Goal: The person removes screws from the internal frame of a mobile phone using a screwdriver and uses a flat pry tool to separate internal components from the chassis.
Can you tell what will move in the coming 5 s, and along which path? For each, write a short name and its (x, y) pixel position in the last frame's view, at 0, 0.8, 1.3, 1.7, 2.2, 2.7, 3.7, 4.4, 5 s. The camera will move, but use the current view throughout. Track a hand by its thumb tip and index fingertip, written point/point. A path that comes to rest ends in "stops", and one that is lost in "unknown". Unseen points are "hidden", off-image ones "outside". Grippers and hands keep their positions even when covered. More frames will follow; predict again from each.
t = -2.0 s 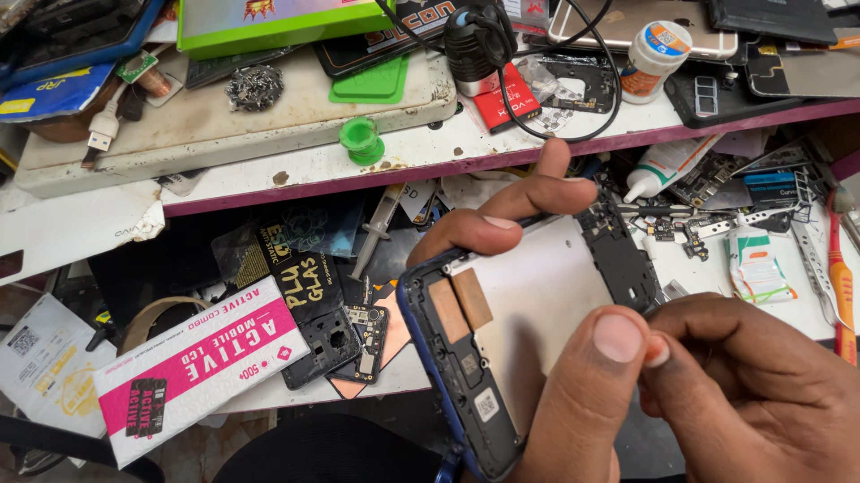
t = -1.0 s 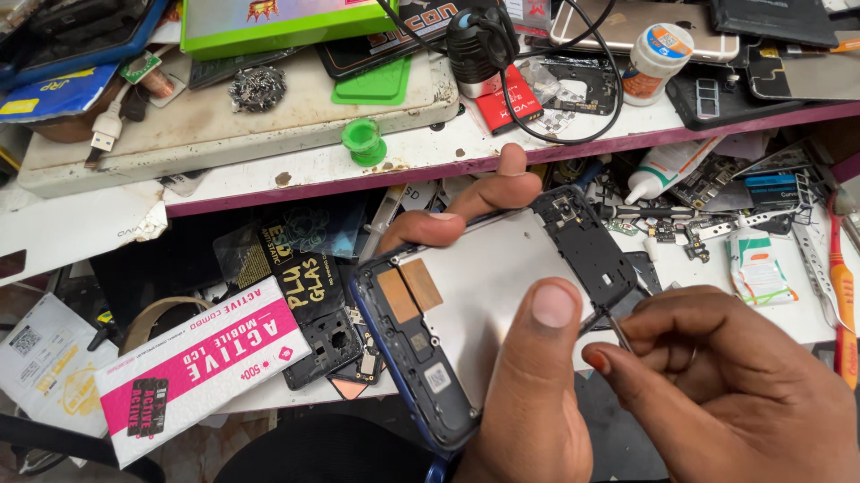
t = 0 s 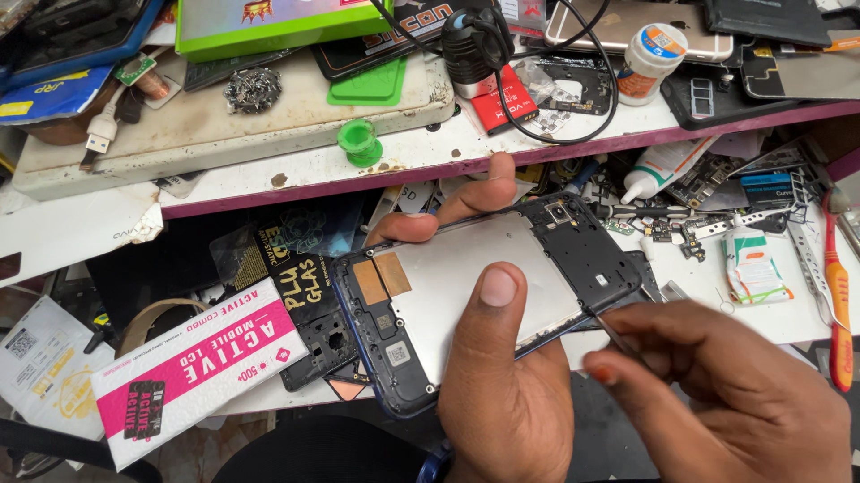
metal tweezers: (618, 341) (599, 329) (600, 327) (601, 331) (599, 332) (597, 332) (594, 334) (591, 339) (588, 337)
left hand: (506, 258)/(427, 218) (511, 258)/(426, 220) (516, 261)/(432, 217) (520, 261)/(429, 217) (524, 263)/(431, 218) stops
right hand: (611, 346)/(618, 322) (610, 349)/(611, 336) (605, 350)/(605, 334) (599, 354)/(610, 330) (603, 356)/(609, 337) (600, 354)/(601, 337) (600, 356)/(597, 341) (607, 350)/(599, 335) (598, 357)/(600, 335)

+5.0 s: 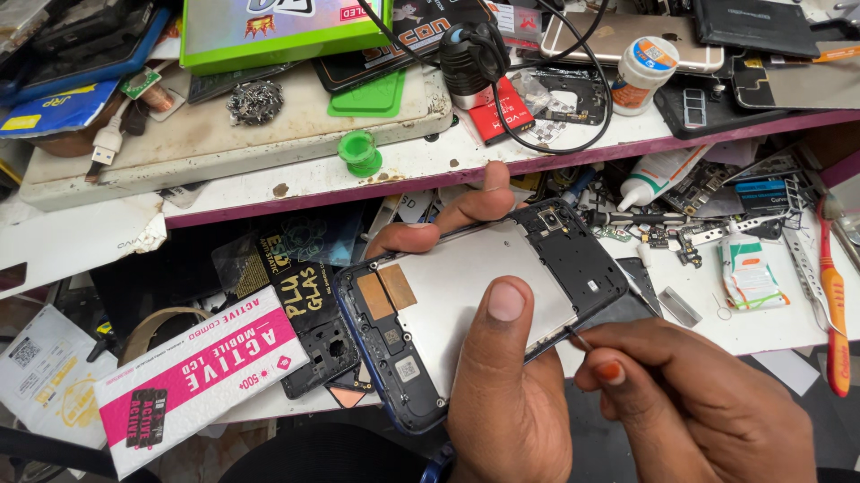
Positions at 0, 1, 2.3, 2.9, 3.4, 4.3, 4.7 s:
opened blue smartphone with metal plate: (480, 309) (482, 314) (532, 305) (509, 298) (553, 327) (569, 324) (572, 324)
metal tweezers: (583, 342) (579, 340) (562, 377) (830, 187) (673, 278) (704, 268) (703, 271)
small flat metal pry tool: (679, 306) (679, 306) (679, 306) (679, 306) (679, 306) (702, 341) (717, 338)
left hand: (517, 269)/(427, 229) (521, 275)/(435, 232) (321, 399)/(456, 214) (413, 254)/(475, 197) (500, 252)/(562, 219) (491, 258)/(561, 214) (491, 261)/(565, 214)
right hand: (594, 362)/(595, 340) (582, 370)/(602, 339) (561, 394)/(565, 363) outside (708, 319)/(710, 293) (698, 357)/(716, 336) (718, 345)/(721, 333)

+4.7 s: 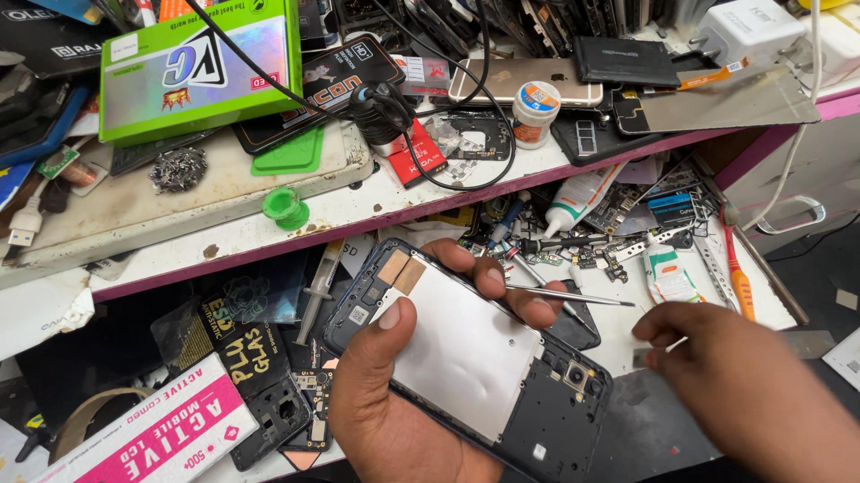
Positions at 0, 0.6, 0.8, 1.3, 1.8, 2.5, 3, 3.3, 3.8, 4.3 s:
opened blue smartphone with metal plate: (473, 356) (503, 374) (507, 376) (508, 378) (404, 360) (460, 367) (449, 360) (448, 361) (477, 369) (525, 377)
metal tweezers: (571, 295) (613, 343) (613, 345) (619, 363) (536, 321) (576, 315) (554, 294) (551, 295) (585, 307) (678, 298)
small flat metal pry tool: (626, 345) (635, 339) (654, 368) (680, 413) (808, 376) (639, 337) (633, 335) (620, 335) (622, 324) (626, 309)
left hand: (393, 309)/(461, 256) (432, 310)/(511, 279) (439, 309)/(512, 286) (444, 319)/(522, 292) (316, 301)/(408, 256) (380, 314)/(453, 270) (371, 311)/(432, 266) (373, 310)/(433, 263) (394, 308)/(463, 273) (450, 316)/(537, 268)
right hand: (642, 349)/(645, 336) (674, 325)/(636, 317) (687, 344)/(651, 340) (707, 380)/(687, 376) (826, 347)/(789, 343) (657, 324)/(646, 308) (645, 326)/(634, 323) (626, 330)/(629, 317) (635, 325)/(630, 283) (735, 314)/(726, 298)

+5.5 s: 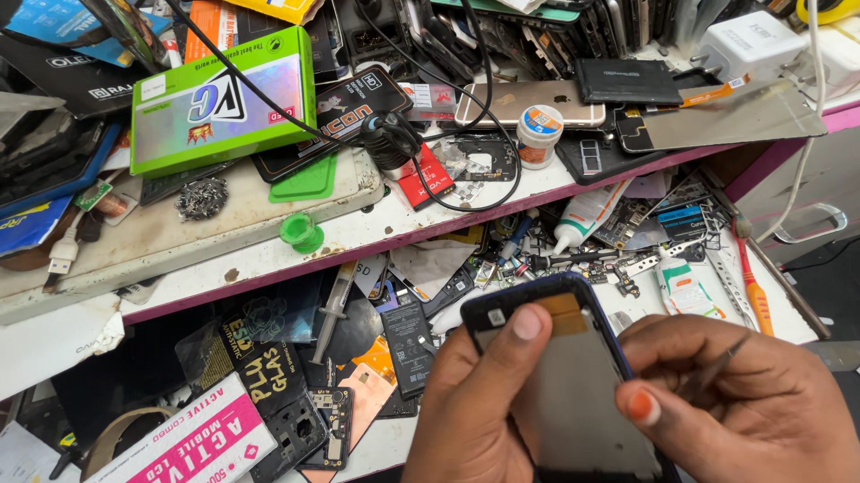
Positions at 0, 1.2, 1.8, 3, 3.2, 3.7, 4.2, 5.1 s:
opened blue smartphone with metal plate: (567, 389) (560, 381) (572, 371) (566, 381) (564, 385) (589, 382) (587, 376) (605, 406)
metal tweezers: (712, 372) (694, 392) (690, 340) (670, 338) (641, 322) (654, 330) (670, 338) hidden
left hand: (528, 312)/(554, 292) (537, 361)/(562, 287) (564, 342)/(555, 274) (472, 299)/(553, 284) (483, 299)/(575, 298) (535, 308)/(598, 304) (506, 312)/(537, 311) (590, 440)/(644, 323)
right hand: (630, 398)/(629, 361) (632, 427)/(607, 379) (635, 362)/(630, 310) (601, 386)/(610, 287) (584, 411)/(605, 296) (599, 407)/(644, 344) (588, 406)/(620, 318) (645, 418)/(699, 382)

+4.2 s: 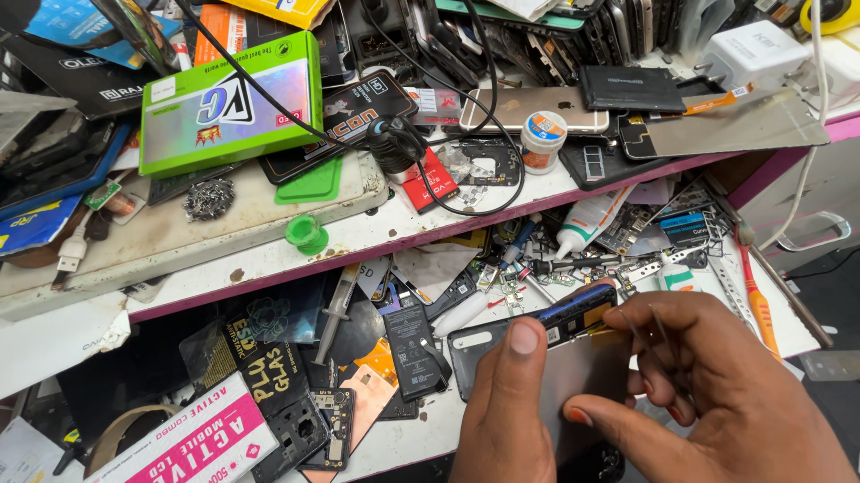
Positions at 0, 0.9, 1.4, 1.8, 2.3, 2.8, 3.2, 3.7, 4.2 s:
opened blue smartphone with metal plate: (586, 382) (602, 413) (662, 442) (664, 440) (554, 398) (562, 402) (530, 403) (506, 403) (504, 402)
metal tweezers: (668, 346) hidden hidden hidden (785, 438) (775, 448) (741, 408) (642, 435) (631, 437)
left hand: (506, 318)/(537, 317) (584, 446)/(640, 333) (652, 449)/(657, 386) (652, 441)/(661, 373) (567, 405)/(587, 316) (545, 390)/(586, 310) (466, 355)/(525, 270) (430, 315)/(521, 264) (427, 316)/(523, 260)
right hand: (587, 412)/(619, 325) (642, 425)/(696, 390) (716, 421)/(691, 387) (720, 398)/(684, 391) (712, 363)/(659, 361) (690, 368)/(610, 347) (704, 401)/(699, 340) (649, 436)/(651, 417) (634, 449)/(642, 424)

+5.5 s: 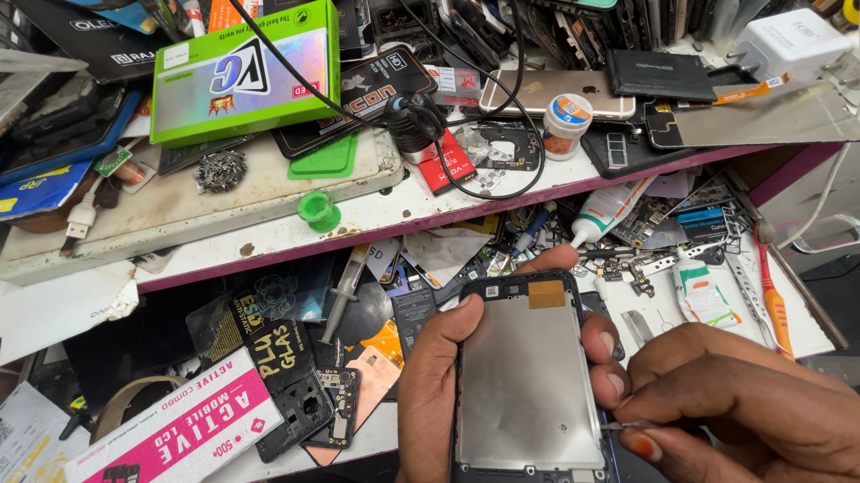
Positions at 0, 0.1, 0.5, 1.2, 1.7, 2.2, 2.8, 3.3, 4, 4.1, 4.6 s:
opened blue smartphone with metal plate: (531, 389) (532, 389) (531, 388) (565, 406) (567, 405) (575, 407) (609, 412) (630, 411) (620, 408) (607, 404) (594, 385)
metal tweezers: (632, 425) (631, 421) (634, 410) hidden hidden hidden hidden (763, 413) hidden hidden hidden
left hand: (470, 298)/(567, 254) (470, 298)/(566, 254) (466, 301)/(555, 252) (509, 313)/(592, 284) (515, 313)/(590, 287) (527, 318)/(599, 295) (563, 330)/(647, 321) (560, 326)/(676, 350) (551, 318)/(639, 312) (534, 312)/(606, 292) (512, 315)/(574, 270)
right hand: (636, 425)/(634, 415) (632, 420)/(633, 413) (637, 417)/(636, 404) (674, 467)/(620, 421) (643, 424)/(624, 398) (642, 412)/(626, 399) (710, 391)/(673, 386) (839, 302)/(789, 302) (794, 307)/(793, 287) (755, 324)/(765, 298) (628, 387)/(643, 352)

